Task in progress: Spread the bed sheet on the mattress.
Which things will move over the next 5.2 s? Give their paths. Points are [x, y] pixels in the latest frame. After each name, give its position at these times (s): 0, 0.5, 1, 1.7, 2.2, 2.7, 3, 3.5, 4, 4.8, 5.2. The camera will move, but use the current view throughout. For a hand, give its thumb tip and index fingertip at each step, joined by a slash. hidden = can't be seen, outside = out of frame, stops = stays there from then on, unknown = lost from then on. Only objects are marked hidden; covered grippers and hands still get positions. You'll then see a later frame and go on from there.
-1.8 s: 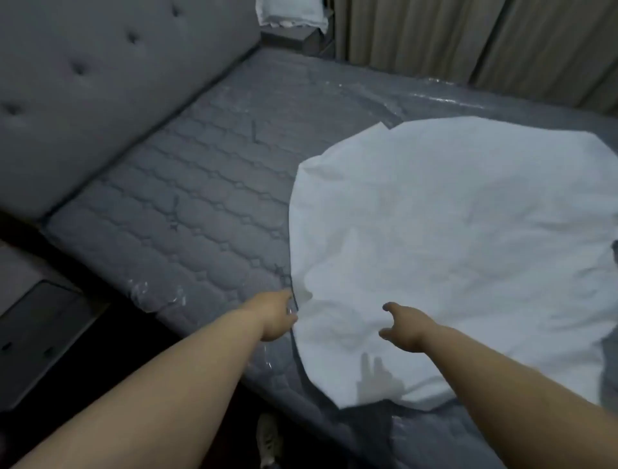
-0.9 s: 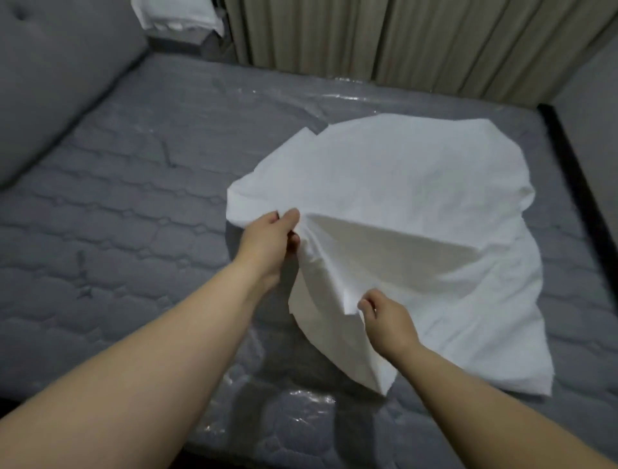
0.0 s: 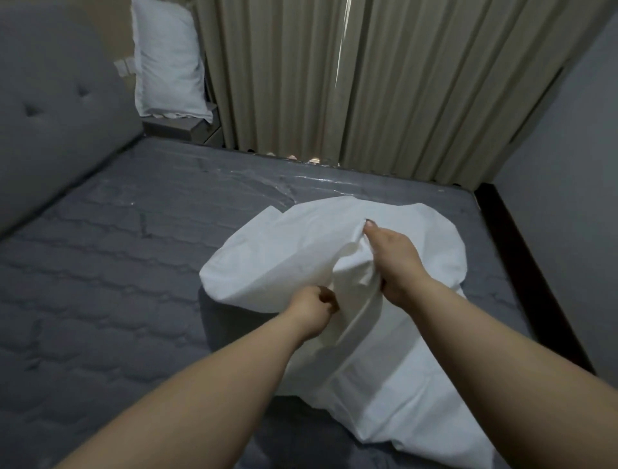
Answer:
white bed sheet: [362, 305] [368, 309] [372, 304] [386, 306] [352, 303] [264, 306] [267, 314] [308, 321] [277, 303] outside outside
left hand: [337, 301]/[339, 300] [311, 189]/[313, 207] [321, 276]/[322, 262] [284, 197]/[250, 234] [32, 208]/[34, 222] [41, 159]/[36, 164] [38, 208]/[59, 205] [71, 173]/[86, 169] [45, 186]/[66, 190] outside outside
right hand: [367, 220]/[361, 245] [352, 222]/[374, 216] [364, 211]/[352, 227] [275, 271]/[304, 239] [415, 222]/[410, 208] [98, 241]/[150, 164] [188, 198]/[179, 180] [320, 206]/[317, 201] [142, 271]/[198, 187] outside outside

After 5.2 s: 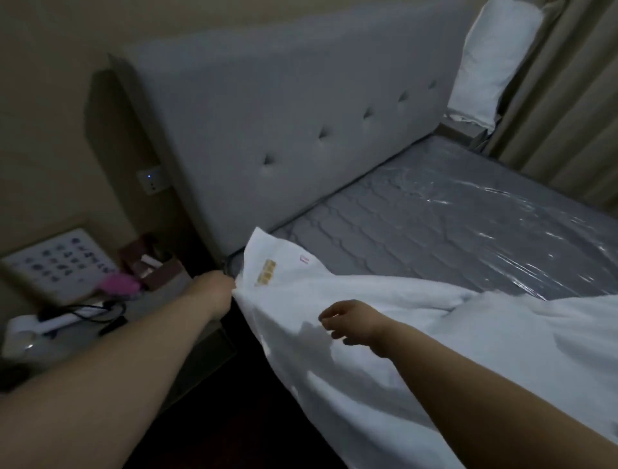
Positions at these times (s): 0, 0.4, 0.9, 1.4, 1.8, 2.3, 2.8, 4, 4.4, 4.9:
white bed sheet: [478, 363] [467, 339] [433, 330] [406, 339] [343, 283] [310, 271] [289, 267] [331, 261] [446, 345] [446, 345]
left hand: [225, 291]/[230, 294] [276, 287]/[272, 283] [319, 286]/[314, 278] [314, 283]/[308, 290] [246, 255]/[242, 265] [213, 264]/[210, 265] [209, 255]/[200, 254] [274, 261]/[271, 248] [274, 256]/[265, 240] [343, 315]/[335, 303]
right hand: [324, 323]/[320, 323] [375, 296]/[373, 302] [379, 284]/[373, 277] [362, 300]/[363, 299] [349, 230]/[350, 232] [287, 234]/[290, 237] [267, 221]/[268, 222] [300, 223]/[311, 206] [343, 256]/[345, 245] [414, 373]/[422, 379]

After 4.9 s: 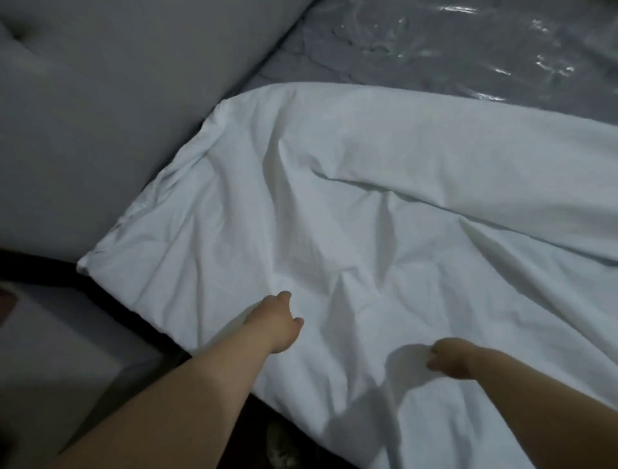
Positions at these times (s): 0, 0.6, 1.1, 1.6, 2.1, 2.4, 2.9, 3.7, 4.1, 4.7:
white bed sheet: [435, 251] [435, 251] outside [610, 340] outside outside outside hidden hidden hidden
left hand: [302, 314]/[286, 288] outside/[468, 443] outside [550, 434]/[529, 392] [563, 425]/[552, 414] outside unknown
right hand: [426, 360]/[434, 355] outside outside outside outside/[600, 426] outside outside unknown

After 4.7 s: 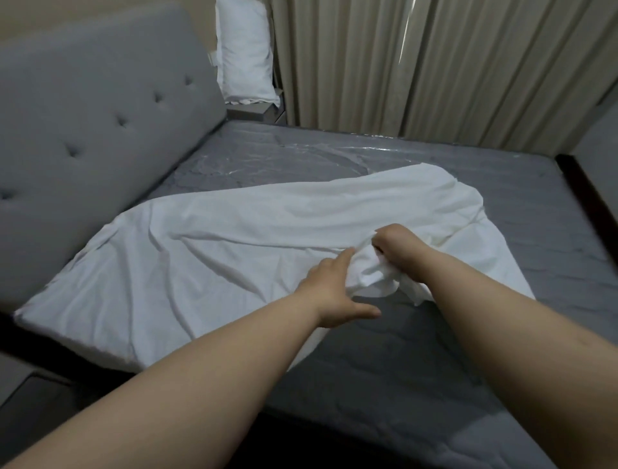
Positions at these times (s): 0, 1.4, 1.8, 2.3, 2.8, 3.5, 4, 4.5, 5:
white bed sheet: [285, 251] [414, 368] [602, 352] [597, 340] outside outside outside [376, 325] [376, 325]
left hand: [378, 307]/[356, 250] outside/[474, 363] outside outside outside outside outside outside outside
right hand: [384, 248]/[384, 249] [615, 357]/outside outside outside outside outside outside outside outside

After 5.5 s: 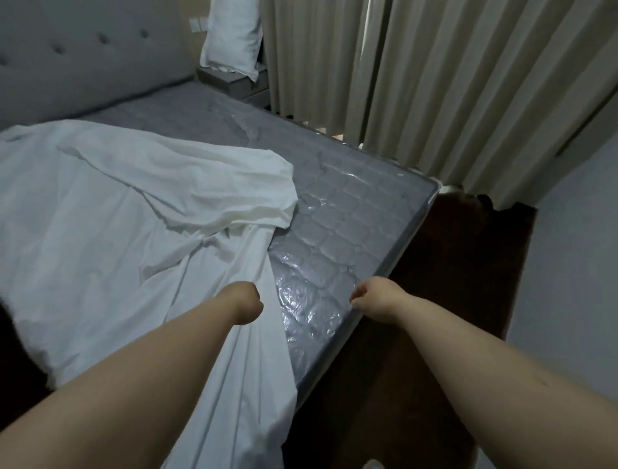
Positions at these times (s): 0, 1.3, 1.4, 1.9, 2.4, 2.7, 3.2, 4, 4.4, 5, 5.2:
white bed sheet: [135, 256] [135, 256] [164, 269] [152, 239] [157, 228] [153, 230] [186, 223] [200, 225] [209, 207] [242, 220] [247, 224]
left hand: [256, 301]/[252, 301] [250, 262]/[247, 263] [248, 250]/[247, 253] [243, 184]/[250, 195] [267, 168]/[236, 166] [269, 151]/[275, 150] [278, 171]/[287, 174] [339, 114]/[336, 121] [334, 102]/[333, 111] [418, 136]/[377, 127] [409, 124]/[400, 129]
right hand: [354, 302]/[352, 304] [290, 236]/[283, 240] [283, 234]/[274, 237] [243, 200]/[237, 201] [246, 151]/[253, 146] [280, 166]/[272, 168] [333, 92]/[328, 96] [342, 107]/[334, 105] [359, 19]/[354, 23] [407, 106]/[413, 105] [408, 121]/[405, 120]

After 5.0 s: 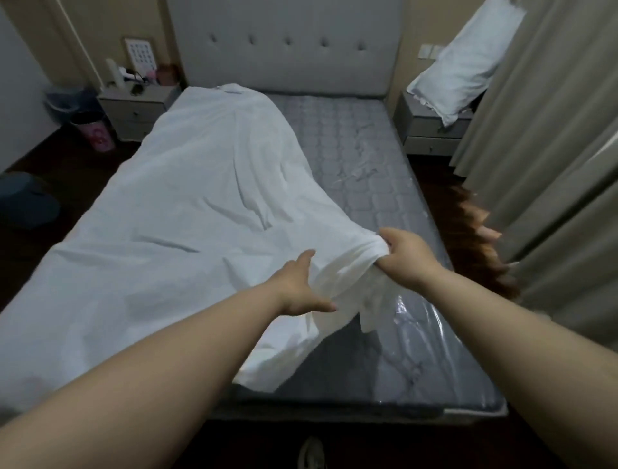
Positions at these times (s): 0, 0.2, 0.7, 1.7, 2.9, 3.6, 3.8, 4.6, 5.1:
white bed sheet: [198, 232] [205, 242] [282, 231] [377, 269] [247, 259] [247, 259] [247, 259] [254, 263] [209, 242]
left hand: [337, 305]/[313, 248] [342, 278]/[335, 275] [387, 277]/[388, 286] [542, 326]/[519, 330] outside [542, 275]/[520, 277] [503, 261]/[479, 262] [404, 261]/[374, 259] [319, 276]/[310, 285]
right hand: [375, 254]/[377, 258] [346, 274]/[348, 270] [485, 232]/[477, 234] [538, 273]/[536, 274] outside [572, 236]/[562, 240] [516, 216]/[508, 222] [378, 230]/[374, 228] [306, 210]/[291, 208]

